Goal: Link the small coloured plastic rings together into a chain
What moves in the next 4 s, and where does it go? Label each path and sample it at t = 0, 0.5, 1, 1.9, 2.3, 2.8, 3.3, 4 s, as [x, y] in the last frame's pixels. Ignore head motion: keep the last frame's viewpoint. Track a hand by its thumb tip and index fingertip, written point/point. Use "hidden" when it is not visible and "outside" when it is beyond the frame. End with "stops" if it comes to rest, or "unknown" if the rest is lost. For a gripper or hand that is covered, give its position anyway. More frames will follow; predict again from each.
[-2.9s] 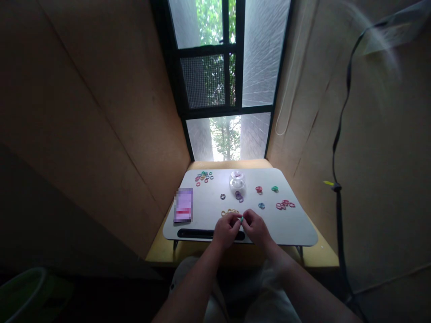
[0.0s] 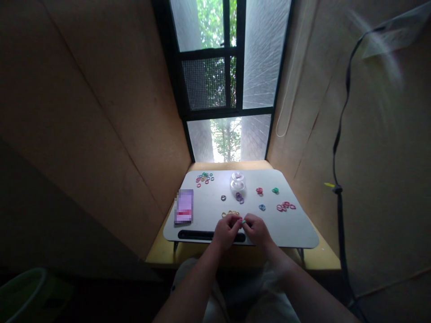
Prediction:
left hand: [241, 221]/[242, 221] [242, 222]/[244, 223] [241, 221]/[243, 225] [241, 221]/[241, 228] stops

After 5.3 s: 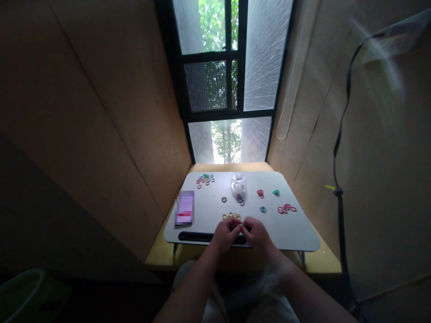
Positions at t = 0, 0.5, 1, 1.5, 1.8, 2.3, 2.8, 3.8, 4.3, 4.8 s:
right hand: [240, 226]/[246, 232] [243, 222]/[248, 230] [242, 221]/[246, 229] [243, 222]/[245, 230] [243, 222]/[245, 229] [244, 225]/[245, 229] [242, 223]/[246, 229] [243, 221]/[242, 224] [242, 221]/[240, 223] [242, 221]/[243, 225]

